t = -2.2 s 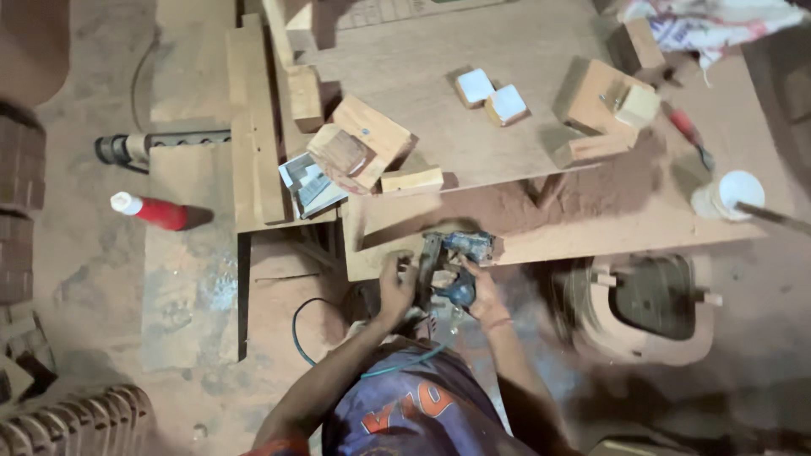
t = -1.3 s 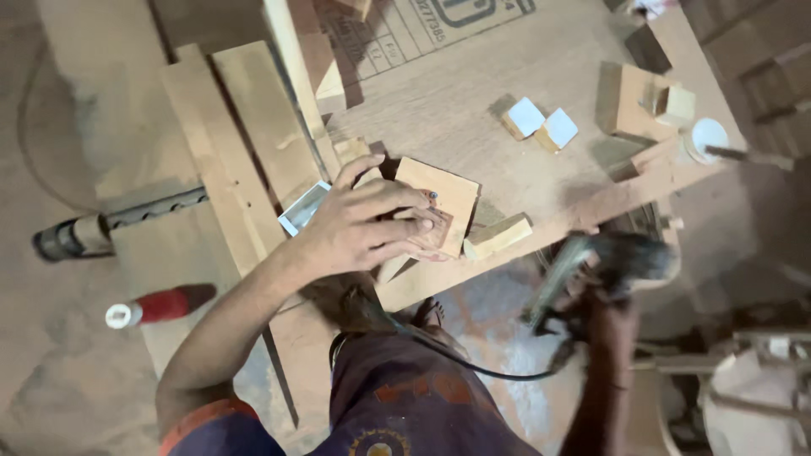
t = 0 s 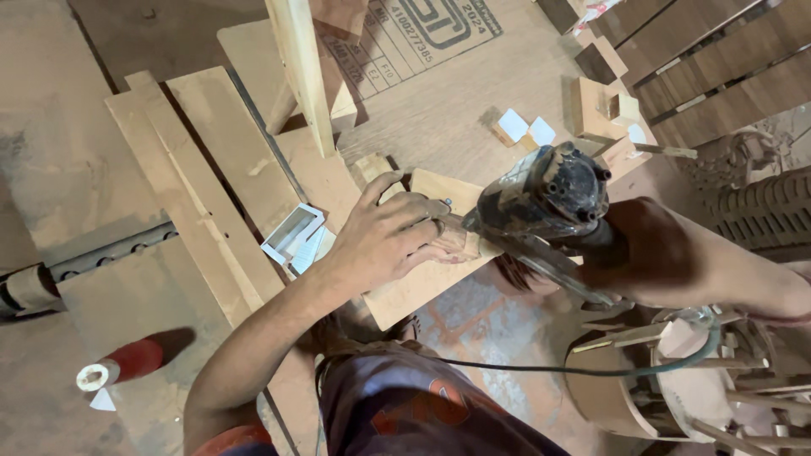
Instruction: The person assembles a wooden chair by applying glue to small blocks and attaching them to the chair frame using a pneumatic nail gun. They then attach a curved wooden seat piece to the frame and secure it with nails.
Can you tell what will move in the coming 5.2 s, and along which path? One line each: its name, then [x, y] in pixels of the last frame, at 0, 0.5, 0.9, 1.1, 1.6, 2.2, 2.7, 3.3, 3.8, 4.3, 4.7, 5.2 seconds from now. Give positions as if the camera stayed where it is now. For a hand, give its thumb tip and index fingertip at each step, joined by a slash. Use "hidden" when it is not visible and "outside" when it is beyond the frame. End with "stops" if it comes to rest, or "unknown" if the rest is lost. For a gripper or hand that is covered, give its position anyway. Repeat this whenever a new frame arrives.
blue pneumatic nail gun: [547, 215] [538, 200] [541, 193] [520, 200] [521, 203] [612, 182] [715, 223] [702, 182] [700, 129] [670, 13] outside outside
small wooden block with glued face: [540, 133] [540, 133] [540, 133] [540, 133] [540, 133] [540, 133] [528, 134] outside outside outside outside outside
left hand: [442, 258]/[432, 238] [429, 251]/[434, 225] [431, 262]/[432, 216] [412, 256]/[414, 183] [365, 246]/[398, 168] [368, 207]/[390, 162] [517, 160]/[511, 110] outside outside outside outside outside
right hand: [591, 277]/[603, 274] [581, 268]/[579, 251] [583, 259]/[598, 254] [552, 264]/[557, 254] [548, 267]/[562, 267] [642, 247]/[640, 238] [719, 269]/[721, 253] [709, 225]/[710, 212] [706, 167]/[710, 157] [677, 62]/[670, 54] outside outside

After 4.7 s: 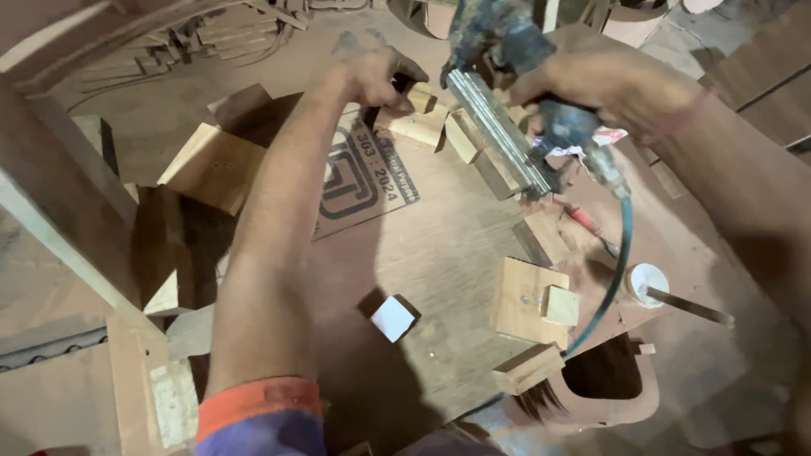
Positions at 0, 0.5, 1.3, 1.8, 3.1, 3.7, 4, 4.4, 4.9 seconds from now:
blue pneumatic nail gun: [507, 82] [478, 80] [470, 67] [460, 61] [454, 81] [421, 59] [430, 63] [445, 65] [271, 78]
small darker wooden block with glued face: [392, 318] [392, 318] [392, 318] [392, 318] [387, 324] [193, 168] [158, 144] [184, 140] [184, 143]
left hand: [404, 112]/[421, 75] [409, 112]/[427, 81] [411, 79]/[428, 48] [401, 3]/[412, 21] [393, 263]/[371, 273] [204, 165]/[182, 156] [155, 128]/[137, 94] [214, 147]/[175, 115] [231, 149]/[193, 119]
right hand: [507, 97]/[508, 91] [486, 107]/[488, 99] [478, 101]/[485, 91] [471, 98]/[474, 92] [439, 89]/[455, 80] [419, 91]/[419, 77] [431, 86]/[435, 81] [441, 91]/[435, 86] [285, 104]/[280, 89]

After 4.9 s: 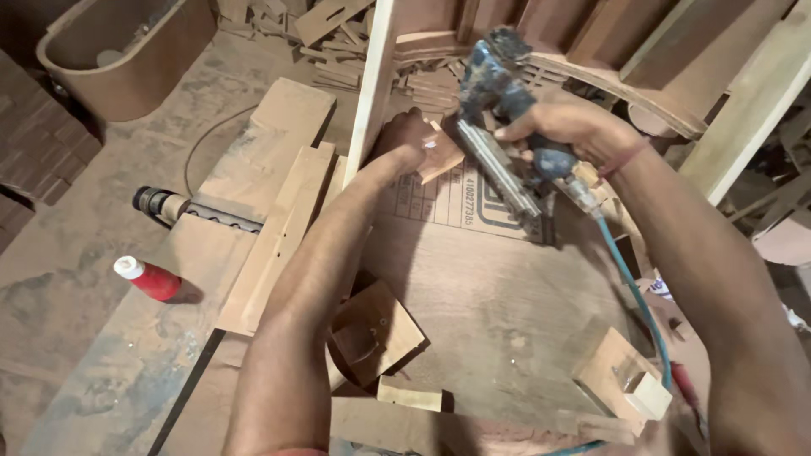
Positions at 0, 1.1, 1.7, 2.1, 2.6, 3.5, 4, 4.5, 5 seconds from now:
blue pneumatic nail gun: [507, 120] [472, 102] [461, 114] [460, 115] [476, 112] outside outside [448, 410] [455, 421]
left hand: [432, 156]/[421, 126] [444, 156]/[428, 124] [424, 86]/[409, 73] [419, 79]/[451, 91] [429, 88]/[415, 72] [417, 148]/[405, 131] [542, 394]/[543, 377] [554, 420]/[551, 371] outside
right hand: [507, 139]/[505, 130] [476, 126]/[473, 126] [464, 132]/[466, 133] [462, 134]/[465, 137] [483, 140]/[479, 138] outside [462, 419]/[456, 391] [503, 424]/[496, 412] outside

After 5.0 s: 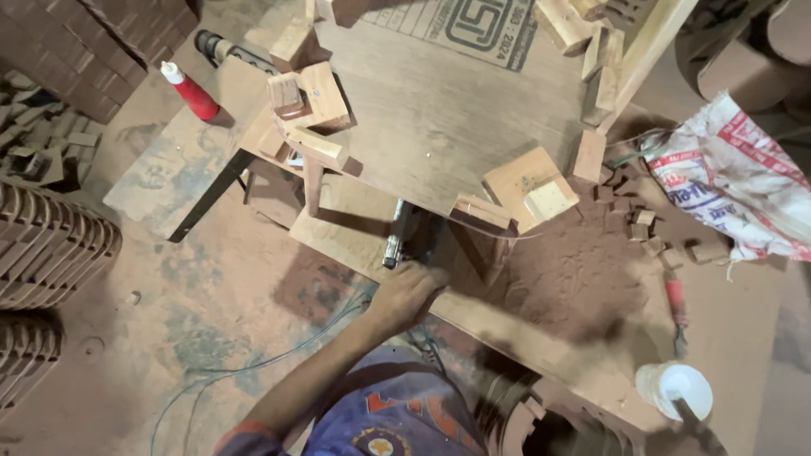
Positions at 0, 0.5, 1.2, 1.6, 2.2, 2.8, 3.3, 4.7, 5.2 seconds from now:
flat wooden glue spreader stick: [692, 422] [704, 421] outside outside [635, 175] [611, 130] outside [501, 142] [384, 137]
left hand: [444, 289]/[441, 280] [445, 276]/[448, 272] [415, 221]/[412, 191] [411, 225]/[409, 201] [279, 162]/[284, 142] [338, 164]/[328, 158] [348, 169]/[343, 159] [328, 175]/[331, 162] [328, 182]/[335, 168]
right hand: [694, 406]/[703, 406] [700, 431]/[704, 430] outside outside [656, 285]/[676, 265] [670, 254]/[679, 234] [668, 118]/[680, 109] [582, 332]/[599, 294] [490, 326]/[518, 289]

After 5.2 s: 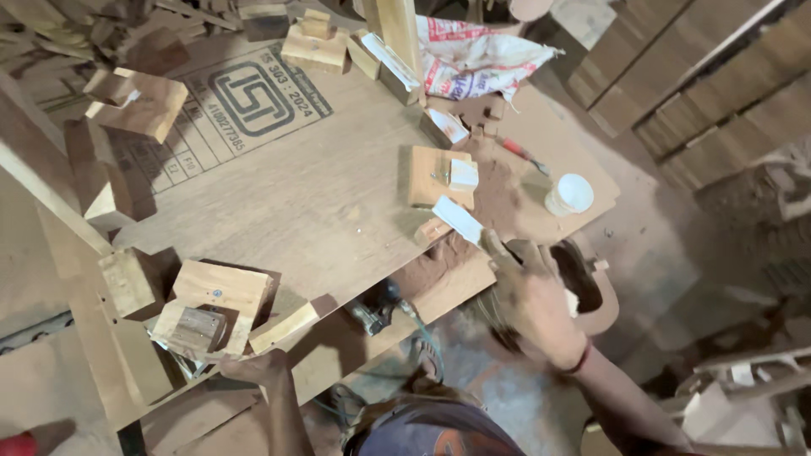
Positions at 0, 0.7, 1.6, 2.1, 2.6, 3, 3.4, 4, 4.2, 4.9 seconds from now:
flat wooden glue spreader stick: [488, 243] [510, 194] [348, 35] [288, 42] [275, 11] [188, 68] [212, 29] [153, 57] [142, 124] [179, 145]
left hand: [255, 340]/[238, 325] [257, 351]/[249, 316] [250, 338]/[249, 308] [254, 338]/[253, 309] [252, 336]/[249, 308] [244, 333]/[249, 311] [244, 334]/[251, 312] [247, 331]/[253, 315] [250, 328]/[256, 317] [242, 325]/[252, 312]
right hand: [502, 275]/[492, 238] [520, 230]/[510, 213] [351, 49]/[341, 37] [295, 58]/[279, 38] [276, 23]/[267, 9] [204, 87]/[180, 58] [216, 59]/[202, 26] [168, 89]/[147, 56] [164, 144]/[140, 115] [222, 160]/[167, 141]

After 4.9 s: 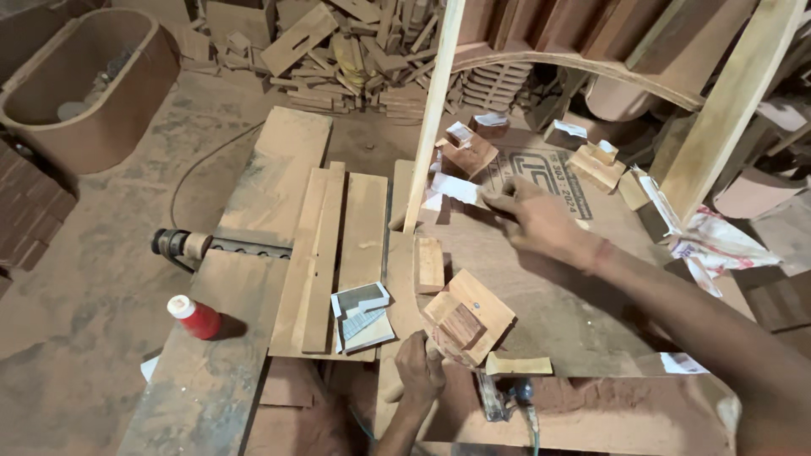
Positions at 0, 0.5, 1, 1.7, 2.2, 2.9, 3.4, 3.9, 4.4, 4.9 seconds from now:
flat wooden glue spreader stick: [488, 199] [489, 166] [589, 181] [491, 247] [483, 273] [465, 234] [541, 308] [534, 434] [509, 411] [562, 443]
left hand: [434, 346]/[433, 338] [433, 348]/[429, 341] [432, 351]/[432, 334] [433, 350]/[429, 342] [433, 348]/[429, 338] [432, 344]/[429, 336] [440, 345]/[431, 338] [433, 349]/[426, 327] [433, 341]/[423, 323] [435, 350]/[428, 342]
right hand: [508, 222]/[484, 193] [494, 185]/[485, 160] [591, 166]/[580, 170] [504, 259]/[486, 229] [509, 293]/[471, 267] [477, 256]/[450, 234] [554, 341]/[539, 301] outside/[530, 434] [509, 410]/[500, 416] outside/[569, 426]

